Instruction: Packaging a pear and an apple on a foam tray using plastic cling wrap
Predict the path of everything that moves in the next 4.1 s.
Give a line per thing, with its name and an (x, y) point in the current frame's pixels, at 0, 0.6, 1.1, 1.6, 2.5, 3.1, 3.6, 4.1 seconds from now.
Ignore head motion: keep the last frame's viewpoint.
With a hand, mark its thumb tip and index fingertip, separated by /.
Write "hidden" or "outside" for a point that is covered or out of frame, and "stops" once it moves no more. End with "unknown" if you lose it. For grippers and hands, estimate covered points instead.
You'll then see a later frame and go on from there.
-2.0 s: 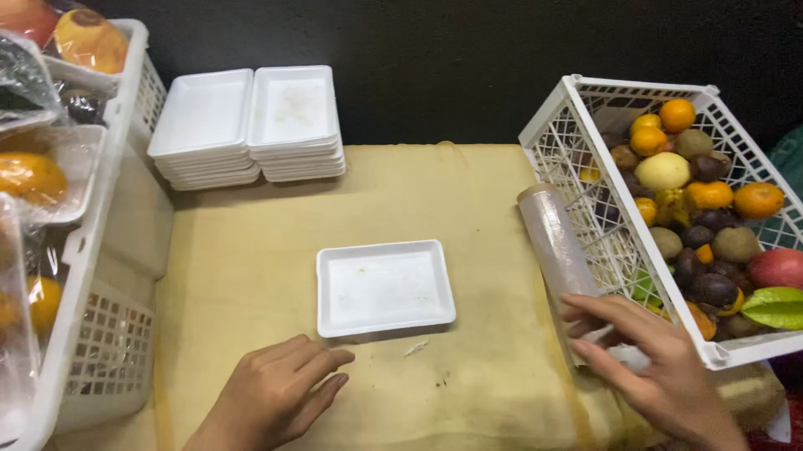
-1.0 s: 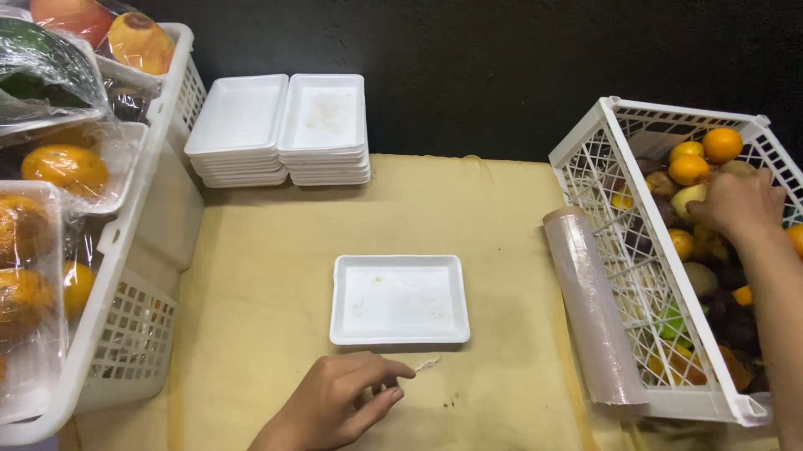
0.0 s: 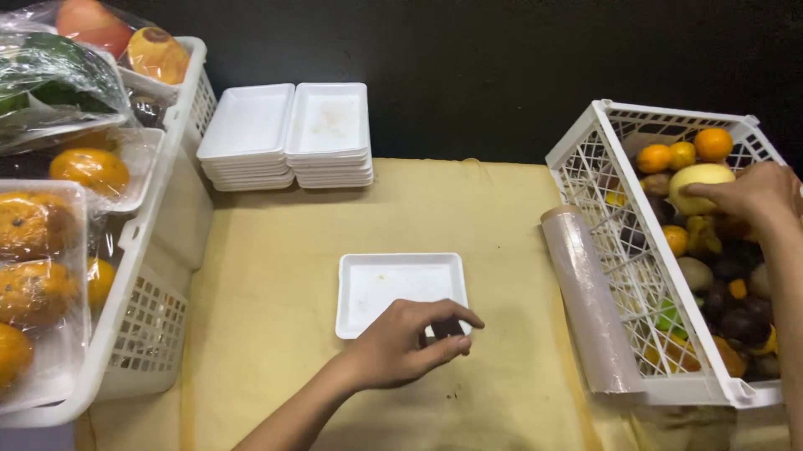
pale yellow pear: (700, 189) (646, 227) (442, 269) (374, 278) (384, 274) (374, 271) stops
red apple: (788, 305) (788, 305) (788, 305) (788, 305) (788, 305) outside (646, 240) (466, 263)
left hand: (467, 339)/(480, 327) (578, 284)/(579, 205) (458, 274)/(456, 221) (376, 313)/(380, 241) (401, 304)/(401, 233) (513, 279)/(531, 238) (576, 299)/(580, 196) (492, 298)/(468, 217)
right hand: (686, 186)/(742, 189) (690, 243)/(705, 180) (502, 262)/(491, 234) (386, 309)/(386, 243) outside outside (613, 279)/(668, 200) (516, 271)/(511, 221)

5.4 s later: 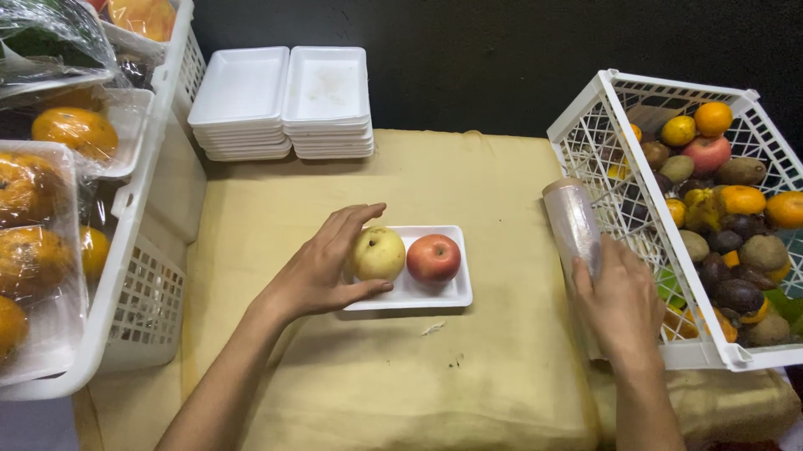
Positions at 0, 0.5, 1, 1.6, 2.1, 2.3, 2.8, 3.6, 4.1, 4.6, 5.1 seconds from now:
pale yellow pear: (378, 254) (365, 268) stops
roll of cling wrap: (587, 267) (553, 269) (497, 263) (494, 249) (497, 242) (502, 232) (515, 227) (511, 229) (526, 216) (537, 202) (548, 193)
left hand: (386, 287)/(383, 210) (415, 261)/(410, 212) (463, 220)/(462, 214) (437, 230)/(436, 236) (454, 248)/(453, 252) (451, 246)/(449, 254) (474, 269)/(467, 249) (478, 267)/(473, 270) (468, 276)/(467, 279) (469, 284)/(460, 279) (473, 293)/(464, 275)
right hand: (574, 258)/(591, 251) (550, 265)/(569, 235) (499, 284)/(528, 226) (481, 275)/(519, 211) (492, 262)/(509, 206) (492, 255)/(537, 197) (543, 243)/(513, 200) (534, 247)/(505, 209) (522, 246)/(552, 195) (536, 232)/(564, 178) (559, 228)/(571, 170)

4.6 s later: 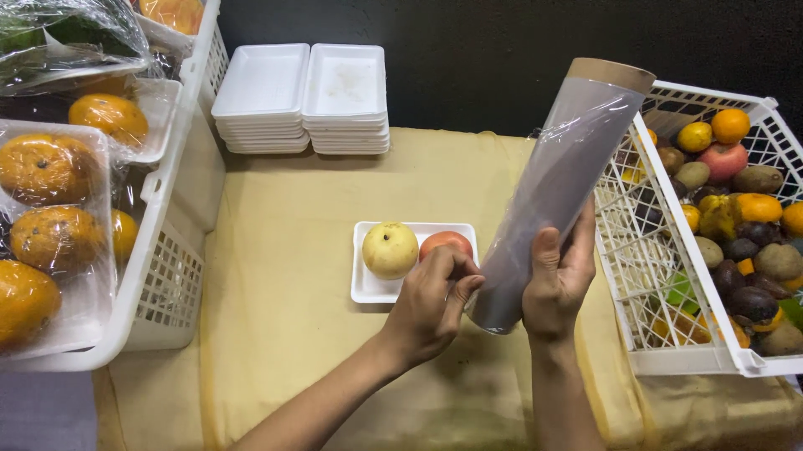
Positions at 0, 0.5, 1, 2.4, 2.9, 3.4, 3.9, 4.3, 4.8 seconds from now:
roll of cling wrap: (553, 198) (565, 188) (584, 191) (526, 231) (548, 251) (533, 238) (555, 212) (565, 204) (553, 213)
left hand: (483, 278)/(474, 273) (487, 285)/(479, 268) (476, 302)/(474, 300) (449, 224)/(445, 234) (421, 220)/(420, 225) (391, 205)/(392, 211) (461, 304)/(455, 307) (484, 338)/(457, 311) (471, 337)/(444, 317)
right hand: (552, 227)/(581, 177) (575, 222)/(588, 168) (601, 219)/(590, 172) (493, 261)/(520, 223) (525, 303)/(524, 231) (528, 260)/(519, 231) (567, 232)/(525, 208) (574, 232)/(529, 202) (558, 235)/(519, 208)

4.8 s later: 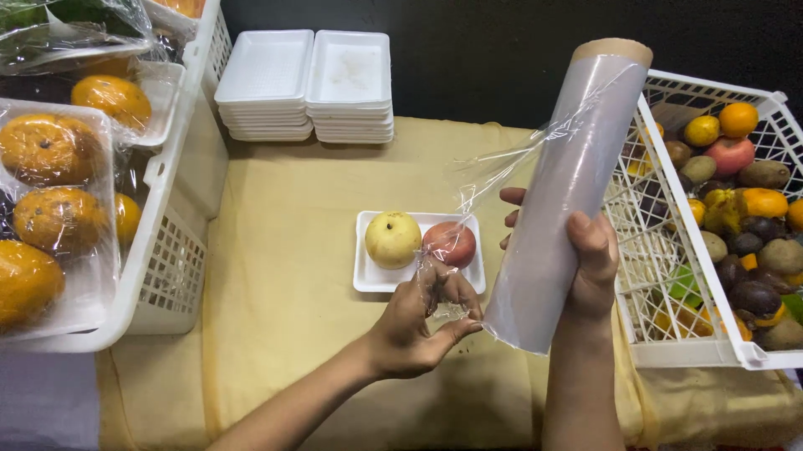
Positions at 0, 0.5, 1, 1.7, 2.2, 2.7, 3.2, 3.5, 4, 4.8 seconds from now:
roll of cling wrap: (565, 198) (564, 185) (564, 195) (559, 233) (560, 231) (566, 235) (554, 228) (549, 232) (563, 244) (566, 239)
left hand: (478, 323)/(451, 303) (431, 304)/(425, 295) (322, 210)/(372, 209) (397, 163)/(407, 177) (336, 142)/(363, 166) (409, 182)/(408, 211) (349, 167)/(354, 191) (314, 172)/(325, 196) (300, 179)/(315, 200) (269, 198)/(280, 218)
right hand: (570, 220)/(529, 194) (562, 205)/(573, 156) (556, 212)/(584, 152) (567, 247)/(564, 196) (546, 254)/(591, 179) (556, 263)/(582, 190) (529, 258)/(542, 221) (529, 258)/(542, 218) (559, 253)/(551, 225) (559, 220)/(583, 182)

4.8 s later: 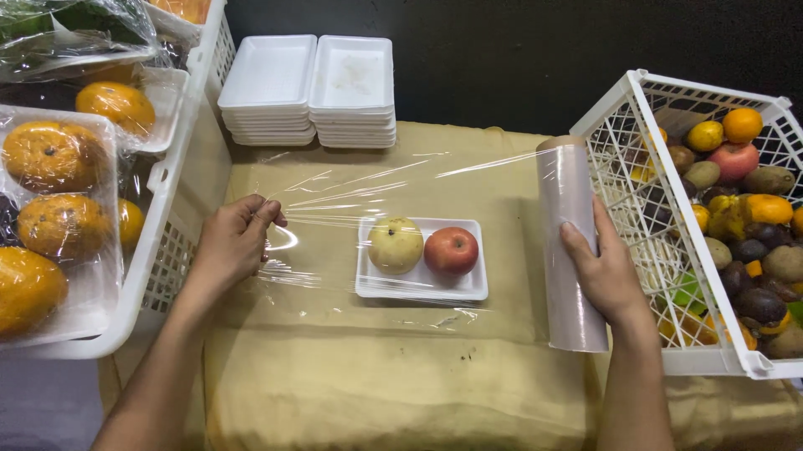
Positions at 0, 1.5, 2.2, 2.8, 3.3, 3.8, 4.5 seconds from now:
roll of cling wrap: (570, 244) (556, 235) (546, 234) (552, 237) (557, 242) (587, 248) (586, 252)
left hand: (273, 202)/(283, 222) (501, 323)/(515, 323) (494, 312)/(494, 326) (470, 301)/(477, 312) (452, 299)/(459, 308) (459, 304)/(466, 314) (296, 233)/(277, 232)
right hand: (563, 226)/(586, 187) (560, 220)/(575, 187) (551, 214)/(569, 185) (545, 227)/(580, 185) (561, 229)/(573, 209) (571, 226)/(605, 191) (584, 243)/(614, 215)

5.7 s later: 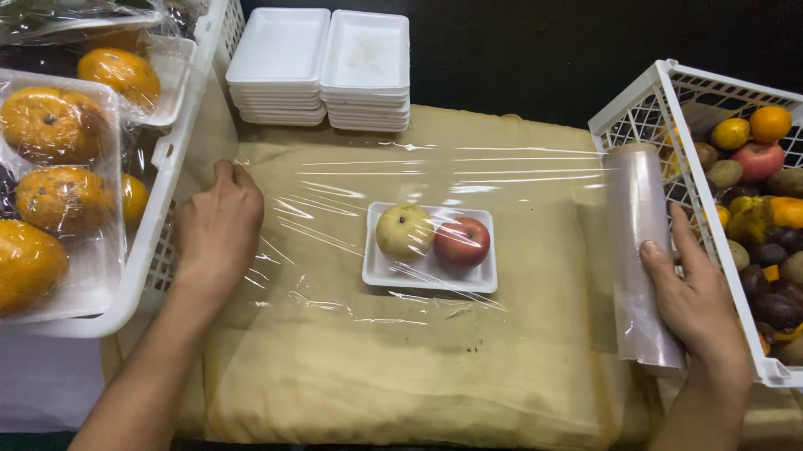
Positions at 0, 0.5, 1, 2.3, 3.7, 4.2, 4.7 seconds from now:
pale yellow pear: (404, 233) (404, 233) (404, 233) (404, 230) (483, 201) (490, 211) (497, 213)
red apple: (462, 243) (462, 243) (462, 243) (460, 239) (544, 215) (559, 219) (577, 220)
white foam tray: (429, 248) (429, 248) (429, 248) (430, 246) (499, 217) (512, 226) (533, 230)
roll of cling wrap: (642, 256) (608, 258) (608, 257) (610, 249) stops
left hand: (227, 206)/(232, 185) (247, 224)/(252, 188) (246, 221)/(265, 195) (423, 254)/(374, 211) (440, 206)/(447, 181) (473, 208)/(481, 195) (472, 216)/(513, 213)
right hand: (649, 244)/(672, 206) (596, 248)/(620, 215) (597, 250)/(624, 213) (458, 271)/(497, 222) (554, 255)/(584, 197) (588, 250)/(606, 195) (665, 252)/(682, 201)

